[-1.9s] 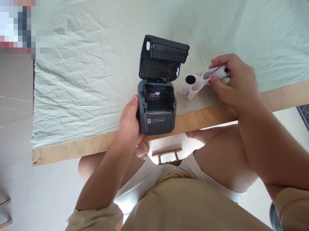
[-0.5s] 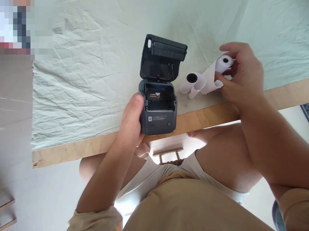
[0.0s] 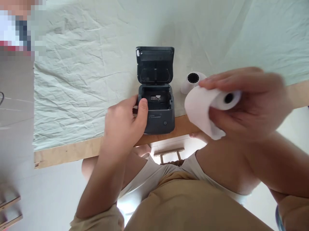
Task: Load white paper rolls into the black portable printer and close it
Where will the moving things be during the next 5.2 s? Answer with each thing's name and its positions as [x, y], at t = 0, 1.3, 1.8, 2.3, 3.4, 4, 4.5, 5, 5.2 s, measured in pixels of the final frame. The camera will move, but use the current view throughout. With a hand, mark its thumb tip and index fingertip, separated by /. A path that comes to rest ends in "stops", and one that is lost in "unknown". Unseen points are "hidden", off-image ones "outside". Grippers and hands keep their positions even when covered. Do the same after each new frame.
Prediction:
black portable printer: [156, 104] [156, 114] [156, 114] [156, 114] [156, 114] [156, 114] [155, 105] [153, 102] [154, 97]
white paper roll with narrow core: [218, 101] [204, 103] [193, 126] [178, 118] [205, 135] [189, 112] [180, 102] [189, 89] [199, 87]
left hand: [146, 95]/[139, 117] [192, 113]/[176, 90] [203, 112]/[181, 90] [190, 127]/[197, 100] [226, 163]/[202, 106] [190, 122]/[177, 116] [148, 95]/[146, 103] [144, 94]/[145, 98] [148, 91]/[149, 92]
right hand: [195, 106]/[199, 87] [201, 117]/[203, 88] [168, 130]/[176, 90] [186, 125]/[213, 116] [188, 144]/[188, 128] [183, 132]/[182, 112] [183, 104]/[166, 93] [192, 87]/[165, 75] [199, 94]/[172, 75]

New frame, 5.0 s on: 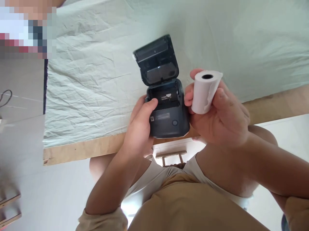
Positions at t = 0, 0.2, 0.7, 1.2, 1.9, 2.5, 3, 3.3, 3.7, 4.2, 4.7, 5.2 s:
black portable printer: [166, 103] [168, 99] [173, 105] [174, 107] [172, 104] [174, 108] [171, 107] [170, 107] [171, 107] [170, 108] [175, 108] [173, 107]
white paper roll with narrow core: [204, 92] [216, 88] [225, 84] [175, 91] [177, 103] [177, 120] [176, 124] [177, 124] [179, 124] [177, 125] [178, 121] [177, 105]
left hand: [158, 95]/[156, 99] [162, 93]/[161, 93] [170, 102]/[161, 94] [173, 102]/[159, 93] [164, 102]/[155, 87] [178, 117]/[155, 87] [172, 105]/[164, 101] [171, 105]/[163, 100] [168, 101]/[163, 101] [155, 93]/[162, 102] stops
right hand: [209, 90]/[179, 78] [215, 97]/[188, 78] [209, 99]/[196, 78] [177, 93]/[176, 95] [176, 128]/[178, 127] [202, 98]/[209, 104] [170, 112]/[202, 111] [172, 110]/[200, 111] [172, 111]/[200, 112] [174, 111]/[199, 111] [185, 110]/[219, 109] [181, 103]/[177, 101]

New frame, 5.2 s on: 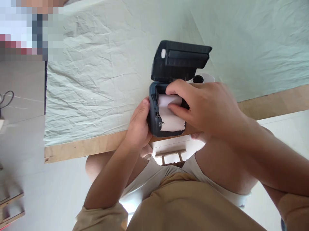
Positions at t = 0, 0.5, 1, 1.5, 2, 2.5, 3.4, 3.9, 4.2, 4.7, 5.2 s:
white paper roll with narrow core: [170, 103] [208, 78] [232, 64] [235, 64] stops
white paper roll with wide core: [198, 80] [198, 80] [198, 80] [195, 83] [193, 89] [171, 105] [174, 122] [169, 122] [166, 124] [170, 103] [199, 88]
left hand: [150, 90]/[158, 103] [156, 95]/[160, 97] [158, 95]/[161, 98] [158, 95]/[162, 98] [162, 97]/[161, 97] [161, 97]/[161, 95] [166, 102]/[159, 96] [146, 90]/[158, 97] [149, 90]/[154, 103] [149, 88]/[158, 102] [152, 93]/[159, 102]

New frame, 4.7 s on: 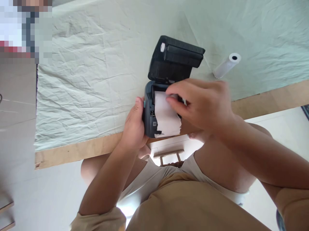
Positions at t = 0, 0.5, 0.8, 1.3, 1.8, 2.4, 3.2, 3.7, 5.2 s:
black portable printer: [164, 105] [163, 103] [162, 103] [162, 105] [164, 104] [162, 104] [159, 106] [162, 107] [163, 111]
white paper roll with narrow core: [227, 65] [227, 65] [227, 65] [228, 66] [228, 67] [204, 81] [161, 107] [167, 122] [167, 128]
white paper roll with wide core: [166, 103] [194, 87] [211, 78] [197, 83] stops
left hand: [144, 88]/[155, 102] [148, 93]/[155, 102] [150, 92]/[155, 103] [150, 95]/[154, 104] [151, 96]/[156, 104] [157, 99]/[156, 102] [161, 107]/[154, 100] [169, 114]/[152, 99] [147, 94]/[149, 113]

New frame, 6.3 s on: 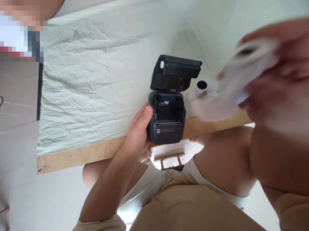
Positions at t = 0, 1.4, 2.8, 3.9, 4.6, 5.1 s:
white paper roll with wide core: [199, 89] [200, 89] [172, 106] [169, 115] [170, 132] [169, 130]
left hand: [152, 100]/[161, 110] [151, 97]/[164, 109] [157, 105]/[160, 110] [173, 122]/[160, 105] [170, 113]/[163, 106] [153, 99]/[160, 105]

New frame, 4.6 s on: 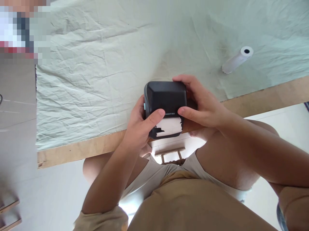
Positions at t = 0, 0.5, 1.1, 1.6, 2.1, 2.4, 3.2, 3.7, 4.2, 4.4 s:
white paper roll with wide core: [168, 125] [168, 123] [166, 122] [165, 125] [166, 119] [165, 105] [239, 68] [203, 80] stops
left hand: [168, 103]/[161, 98] [150, 90]/[159, 96] [141, 92]/[156, 99] [151, 89]/[156, 103] [148, 91]/[151, 102] [148, 91]/[153, 101] [143, 95]/[150, 101] [144, 90]/[154, 98] [143, 91]/[153, 99] [144, 90]/[154, 97]
right hand: [174, 112]/[168, 83] [173, 111]/[166, 82] [170, 110]/[164, 83] [171, 118]/[168, 79] [177, 98]/[171, 87] [176, 81]/[182, 91] [199, 74]/[211, 74] [192, 87]/[195, 71] [243, 53]/[245, 35] [228, 64]/[233, 45]

